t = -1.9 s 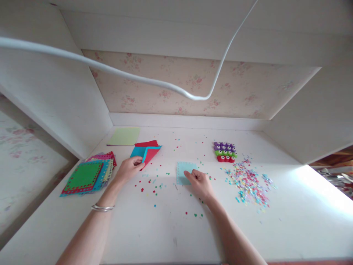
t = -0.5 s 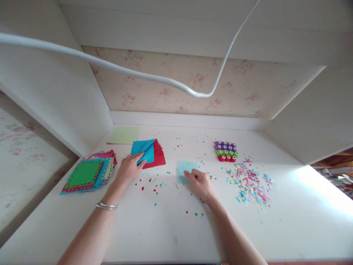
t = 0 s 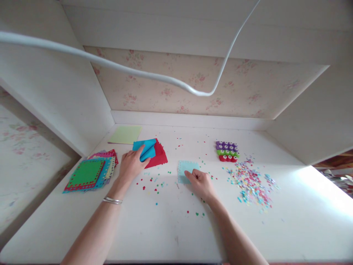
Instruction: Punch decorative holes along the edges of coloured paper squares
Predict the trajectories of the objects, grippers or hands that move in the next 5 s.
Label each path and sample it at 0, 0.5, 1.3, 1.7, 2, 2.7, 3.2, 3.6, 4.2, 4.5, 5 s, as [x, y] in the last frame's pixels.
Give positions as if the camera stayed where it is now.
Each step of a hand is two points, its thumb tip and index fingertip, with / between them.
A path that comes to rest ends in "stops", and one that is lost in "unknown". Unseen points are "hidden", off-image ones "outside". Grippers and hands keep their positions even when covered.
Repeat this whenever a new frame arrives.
red paper sheets: [159, 156] [159, 156] [153, 158] [153, 160] stops
left hand: [148, 158]/[144, 146] [149, 156]/[143, 144] [145, 153]/[142, 145] [149, 157]/[145, 147] [146, 155]/[146, 151] [146, 159]/[144, 150] [143, 159]/[144, 149] [148, 161]/[148, 154] stops
right hand: [187, 172]/[197, 182] [183, 176]/[191, 187] [165, 150]/[157, 147] [160, 151]/[157, 145] [158, 153]/[157, 144] [197, 151]/[192, 149] [195, 157]/[191, 155] [151, 179]/[149, 170] [144, 181]/[143, 172] [141, 181]/[142, 172] [148, 184]/[146, 178]

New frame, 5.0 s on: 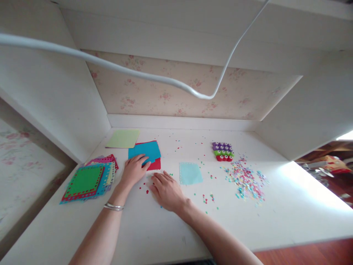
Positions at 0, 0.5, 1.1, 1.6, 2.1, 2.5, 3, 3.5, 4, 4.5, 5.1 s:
left hand: [148, 162]/[149, 158] [148, 167]/[149, 163] [172, 190]/[170, 179] [139, 164]/[143, 162] [123, 164]/[128, 163] [136, 165]/[139, 166] [165, 185]/[166, 178] [174, 191]/[176, 188] [122, 181]/[121, 177] [141, 194]/[139, 181] [189, 187]/[191, 180]
right hand: [152, 187]/[149, 181] [174, 181]/[168, 179] [197, 173]/[193, 176] [162, 183]/[156, 180] [156, 184]/[158, 173] [223, 184]/[215, 177] [194, 200]/[183, 192] [190, 182]/[182, 177] [147, 174]/[149, 170] [220, 185]/[220, 178] [219, 190]/[211, 185]

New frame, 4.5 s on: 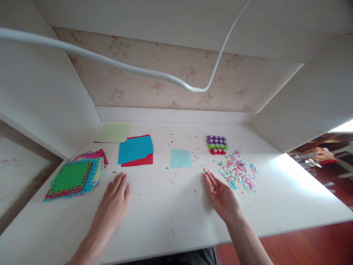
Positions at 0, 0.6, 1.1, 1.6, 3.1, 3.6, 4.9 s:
light blue paper square: [180, 158] [180, 158] [180, 158] [180, 158] [173, 168] [170, 170] [166, 174]
left hand: [131, 189]/[129, 176] [180, 182]/[182, 174] [126, 179]/[122, 171] [169, 192]/[168, 179] [167, 180]/[171, 179] [165, 179]/[168, 171] [162, 179]/[164, 176]
right hand: [213, 178]/[212, 172] [210, 184]/[202, 180] [197, 178]/[192, 172] [187, 188]/[182, 177] [189, 148]/[185, 147] [196, 160]/[191, 156] [200, 170]/[198, 168]

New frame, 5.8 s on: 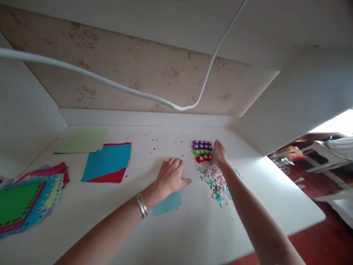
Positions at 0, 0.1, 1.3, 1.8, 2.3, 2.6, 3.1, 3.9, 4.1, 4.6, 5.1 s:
set of purple and green craft punches: [202, 149] [202, 148] [159, 133] stops
red craft punch: [210, 158] [209, 157] [163, 140] [165, 139] [169, 151] [178, 174] [177, 174] [172, 178] [171, 180] stops
red craft punch: [205, 158] [205, 157] [159, 142] [163, 142] stops
left hand: [191, 181]/[184, 163] [203, 171]/[192, 151] [162, 143]/[156, 132] [157, 160]/[160, 156] [161, 198]/[158, 181] [155, 200]/[156, 185] [151, 198]/[156, 187] [158, 187]/[160, 184] [157, 188]/[161, 184] stops
right hand: [216, 141]/[213, 140] [212, 139]/[209, 139] [166, 124]/[164, 125] [169, 141]/[166, 138] [171, 152]/[171, 149] [180, 173]/[179, 169] [180, 173]/[179, 173] [173, 178]/[171, 175] [172, 179]/[170, 175] stops

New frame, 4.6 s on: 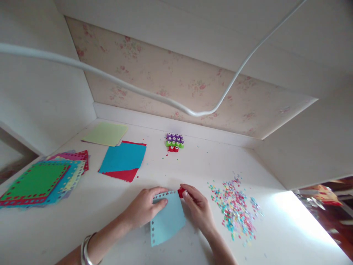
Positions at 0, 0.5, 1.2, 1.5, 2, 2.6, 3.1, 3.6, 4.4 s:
red craft punch: [182, 193] [181, 193] [178, 198] stops
left hand: [167, 201]/[173, 192] [168, 200]/[173, 192] [168, 205]/[172, 194] [169, 220]/[173, 203] [171, 222]/[172, 203] [173, 222]/[172, 202] [173, 223]/[172, 203] [172, 224]/[171, 205] [172, 224]/[170, 206]
right hand: [184, 193]/[180, 187] [183, 193]/[179, 188] [178, 200]/[175, 193] [181, 191]/[177, 191] [179, 195]/[175, 193] [180, 196]/[174, 196] [185, 191]/[180, 188] [177, 192]/[171, 187] [177, 193]/[172, 188]

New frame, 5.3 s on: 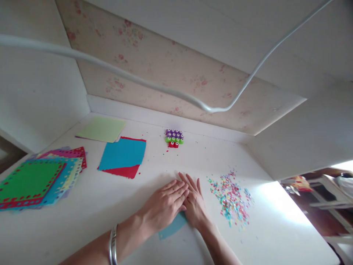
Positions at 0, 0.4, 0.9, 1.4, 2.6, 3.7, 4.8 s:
light blue paper square: [173, 222] [173, 222] [174, 218] [170, 210] [168, 206] [169, 202] [166, 203]
red craft punch: hidden hidden [180, 195] [182, 192] [211, 181] [199, 172] [199, 172]
red craft punch: [176, 145] [176, 145] [176, 145] [176, 145] [176, 145] [176, 145] [183, 183]
left hand: [186, 204]/[190, 191] [186, 202]/[192, 191] [176, 204]/[179, 187] [167, 200]/[171, 190] [168, 201]/[170, 191] [164, 200]/[166, 190] [169, 192]/[167, 184]
right hand: [177, 195]/[174, 181] [178, 194]/[174, 180] [181, 185]/[175, 178] [184, 193]/[179, 188] [215, 179]/[211, 178] [194, 157]/[189, 153] [186, 187]/[185, 179]

